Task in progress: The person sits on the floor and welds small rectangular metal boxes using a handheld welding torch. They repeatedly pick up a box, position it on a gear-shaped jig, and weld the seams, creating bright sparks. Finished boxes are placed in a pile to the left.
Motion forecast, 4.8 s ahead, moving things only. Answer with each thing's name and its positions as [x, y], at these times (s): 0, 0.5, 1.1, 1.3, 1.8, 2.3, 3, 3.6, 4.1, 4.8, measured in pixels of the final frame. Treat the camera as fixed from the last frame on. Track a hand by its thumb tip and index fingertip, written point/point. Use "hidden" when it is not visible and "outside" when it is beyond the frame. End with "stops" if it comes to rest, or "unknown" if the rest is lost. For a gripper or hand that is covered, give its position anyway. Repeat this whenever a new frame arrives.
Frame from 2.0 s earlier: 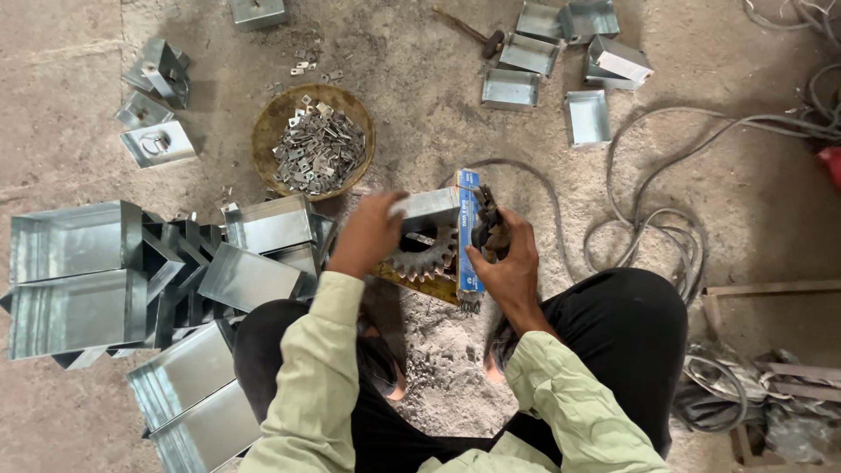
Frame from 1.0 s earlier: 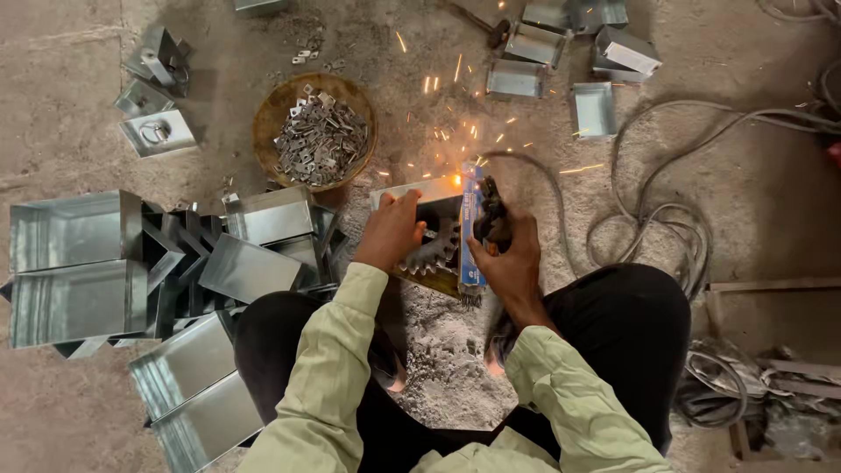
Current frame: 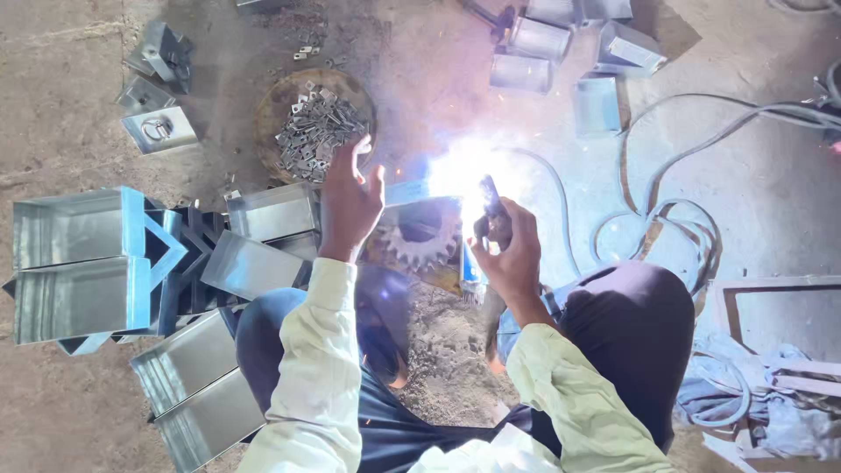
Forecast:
black welding torch: [494, 213] [514, 207] [509, 206] [499, 209] [488, 217] [486, 220] [491, 217] [486, 221] [488, 219] [500, 212]
rectangular metal box: [418, 196] [418, 196] [405, 166] [410, 185] stops
left hand: [378, 168]/[365, 135] [376, 151]/[357, 120] [411, 162]/[401, 161] [404, 179]/[397, 177] [403, 174]/[401, 182] [407, 177]/[404, 182] [400, 179]/[398, 186] [400, 179]/[398, 186] [402, 178]/[398, 185] [397, 184]/[397, 184]
right hand: [472, 239]/[501, 198] [485, 228]/[528, 194] [480, 229]/[525, 192] [475, 234]/[515, 195] [473, 244]/[502, 200] [472, 247]/[496, 203] [473, 244]/[501, 204] [470, 248]/[496, 204] [471, 246]/[495, 206] [479, 237]/[513, 199]

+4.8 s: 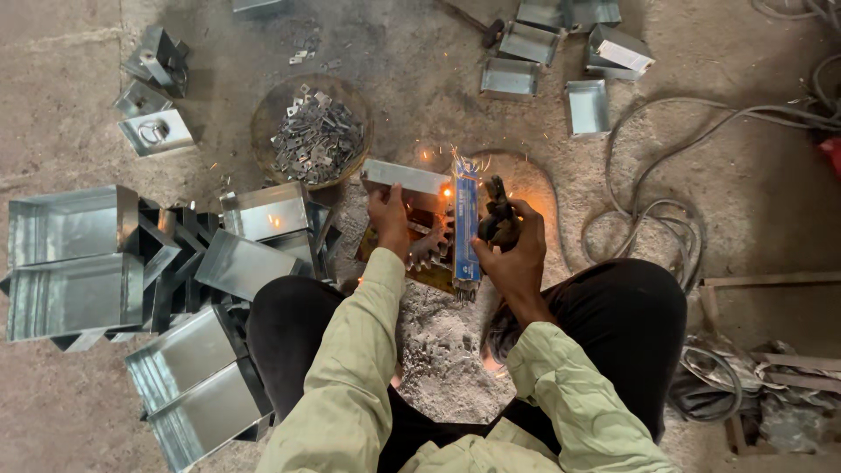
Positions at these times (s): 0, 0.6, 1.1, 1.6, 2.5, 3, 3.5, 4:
black welding torch: [498, 214] [551, 209] [548, 214] [495, 204] [506, 207] [495, 216] [488, 220] [483, 222]
rectangular metal box: [406, 184] [423, 112] [573, 61] stops
rectangular metal box: [205, 415] [205, 415] [205, 415] [205, 415] [133, 324] [425, 219] [418, 209] [414, 211]
left hand: [397, 185]/[397, 186] [440, 139]/[446, 134] [257, 232]/[259, 217] [220, 394]/[203, 387] [175, 346]/[121, 344] [420, 228]/[425, 200] [414, 221]/[418, 190] [410, 189]/[397, 158]
right hand: [477, 239]/[511, 201] [516, 222]/[570, 198] [519, 225]/[573, 201] [474, 217]/[510, 190] [479, 227]/[520, 195] [470, 237]/[512, 202] [468, 245]/[502, 206] [463, 247]/[494, 207]

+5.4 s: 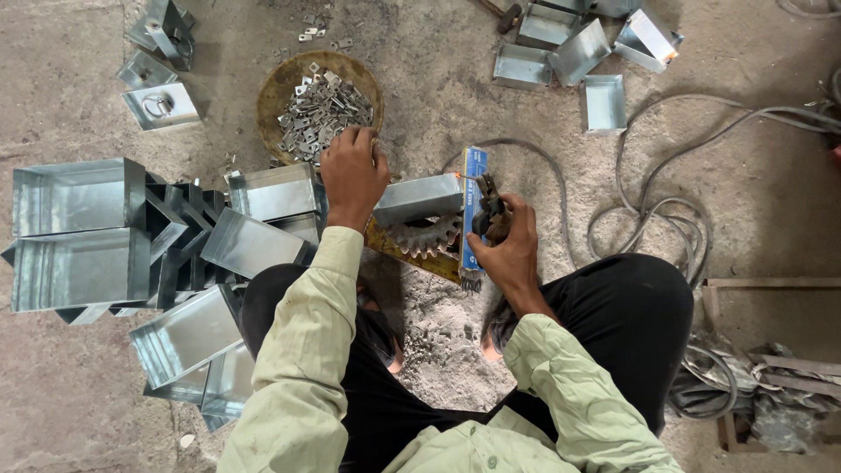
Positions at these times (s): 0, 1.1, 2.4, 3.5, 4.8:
black welding torch: [490, 210] [505, 205] [485, 212] [518, 197] [495, 208]
rectangular metal box: [419, 200] [430, 192] [406, 164] [406, 180] [418, 206]
left hand: [377, 151]/[373, 133] [431, 205]/[421, 173] [405, 169]/[412, 170] [425, 206]/[428, 195] [382, 140]/[381, 133]
right hand: [470, 234]/[501, 195] [481, 227]/[522, 192] [467, 235]/[496, 195] [490, 219]/[535, 184] [477, 231]/[509, 192]

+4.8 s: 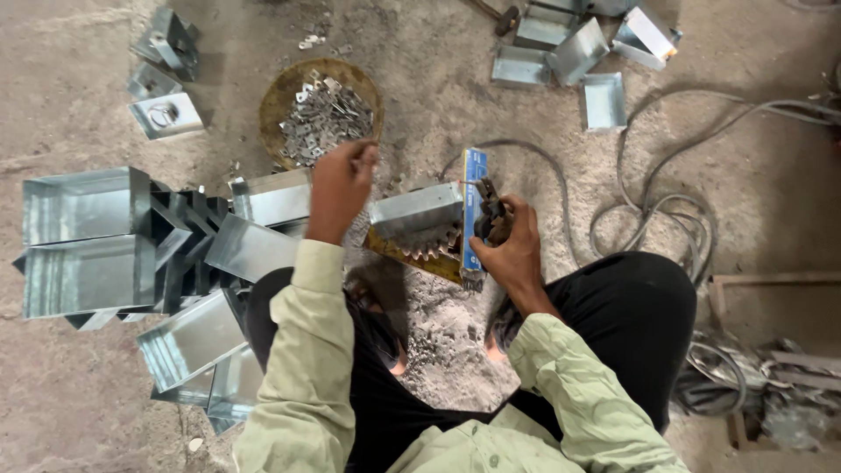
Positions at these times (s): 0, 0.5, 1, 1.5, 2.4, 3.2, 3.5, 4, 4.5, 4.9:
black welding torch: [490, 213] [495, 206] [488, 213] [486, 214] [567, 220] [509, 204] [484, 209] stops
rectangular metal box: [417, 213] [417, 213] [417, 213] [417, 213] [417, 213] [408, 175] [406, 176] [406, 177] [405, 177] [399, 176]
left hand: [375, 150]/[374, 142] [340, 139]/[339, 137] [344, 141]/[343, 137] [347, 144]/[347, 140] [365, 156]/[365, 144] [405, 175]/[405, 175] [403, 177]/[409, 182] stops
right hand: [473, 237]/[503, 197] [476, 232]/[506, 195] [473, 238]/[499, 197] [470, 240]/[498, 199] [596, 200]/[571, 203] [482, 230]/[526, 196] [463, 241]/[500, 197] [464, 243]/[496, 194] [463, 243]/[490, 195] [467, 238]/[498, 191]

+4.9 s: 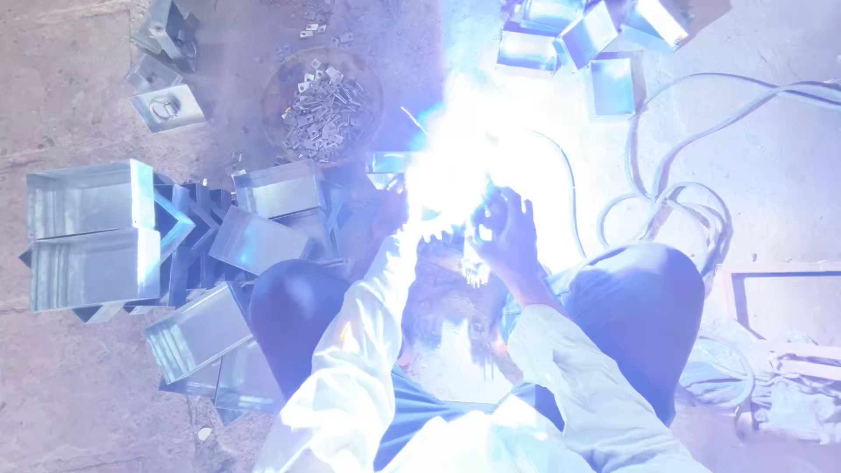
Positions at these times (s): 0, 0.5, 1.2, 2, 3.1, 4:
black welding torch: [491, 208] [531, 190] [533, 198] [519, 197] [509, 186] [500, 190]
rectangular metal box: [405, 167] [398, 173] outside stops
rectangular metal box: [198, 332] [198, 332] [198, 332] [208, 340] [438, 169] [432, 178]
left hand: [409, 173]/[417, 178] [389, 168]/[392, 171] [285, 203]/[271, 175] [230, 368]/[236, 355] [430, 189]/[433, 151] [395, 142]/[392, 128]
right hand: [473, 230]/[505, 182] [495, 212]/[546, 183] [504, 213]/[551, 187] [489, 218]/[536, 190] [483, 214]/[525, 173] [476, 215]/[517, 172]

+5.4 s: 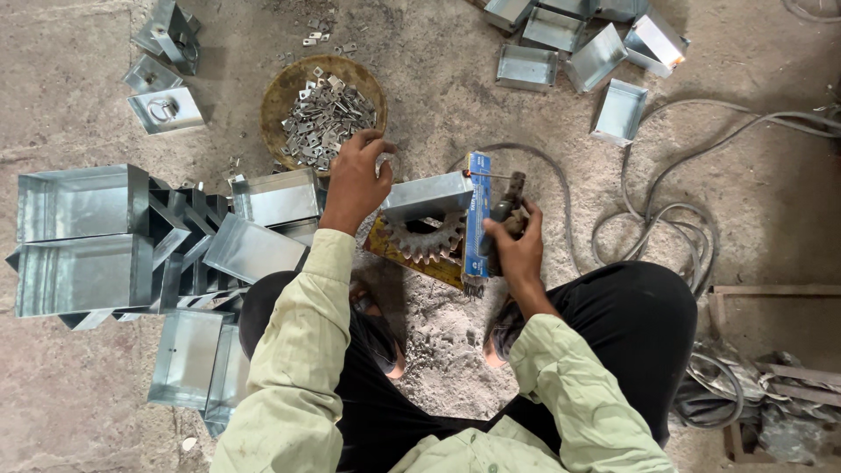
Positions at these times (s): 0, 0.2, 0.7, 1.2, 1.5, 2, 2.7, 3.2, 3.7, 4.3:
black welding torch: [506, 213] [504, 210] [494, 210] [497, 215] [497, 215] [507, 208] [492, 213] [487, 220] stops
rectangular metal box: [427, 197] [427, 197] [427, 197] [427, 197] [429, 196] [433, 195] [413, 176] stops
left hand: [385, 166]/[390, 151] [397, 177]/[385, 139] [385, 167]/[390, 153] [386, 164]/[390, 151] [386, 164]/[391, 146] [437, 210]/[427, 162] [410, 176]/[412, 177] [407, 177]/[407, 182] [370, 180]/[382, 184] [368, 182]/[379, 183]
right hand: [486, 224]/[522, 199] [492, 222]/[522, 198] [471, 236]/[509, 195] [475, 237]/[510, 196] [473, 238]/[511, 198] [477, 230]/[522, 197] [468, 240]/[507, 198] [471, 247]/[500, 204] stops

